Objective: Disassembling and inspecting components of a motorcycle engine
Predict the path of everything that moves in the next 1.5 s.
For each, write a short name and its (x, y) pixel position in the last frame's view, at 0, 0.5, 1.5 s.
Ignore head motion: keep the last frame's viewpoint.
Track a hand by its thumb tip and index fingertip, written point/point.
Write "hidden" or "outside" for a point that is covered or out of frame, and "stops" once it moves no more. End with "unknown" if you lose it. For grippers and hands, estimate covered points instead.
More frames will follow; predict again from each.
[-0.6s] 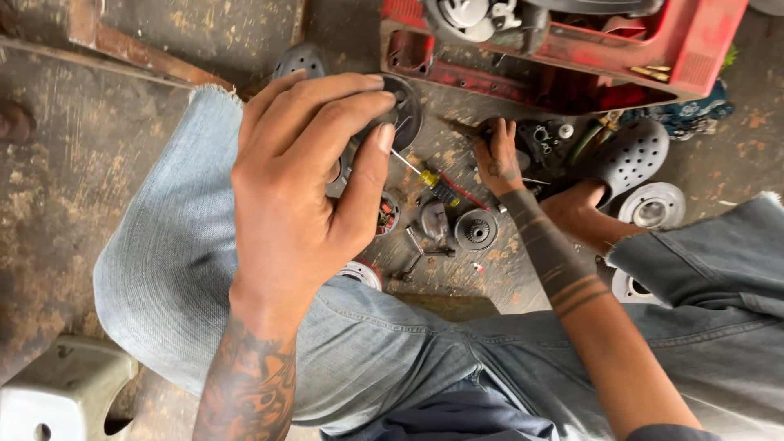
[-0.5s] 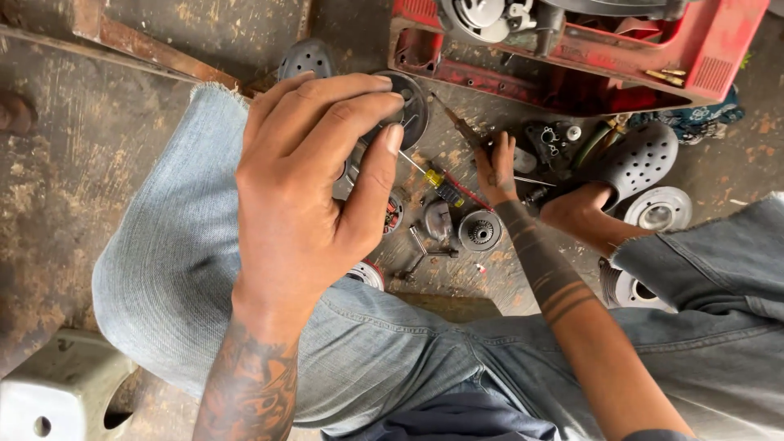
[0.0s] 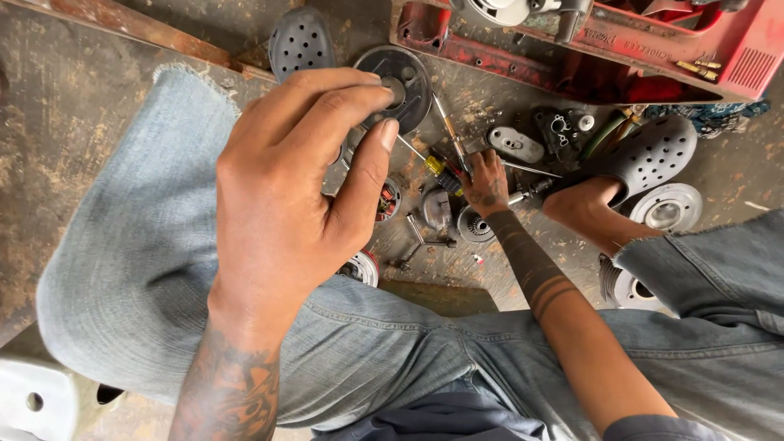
left hand: (388, 133)/(389, 102) (397, 126)/(397, 105) (398, 115)/(397, 100)
right hand: (464, 175)/(467, 161) (419, 197)/(418, 185) (420, 197)/(421, 192)

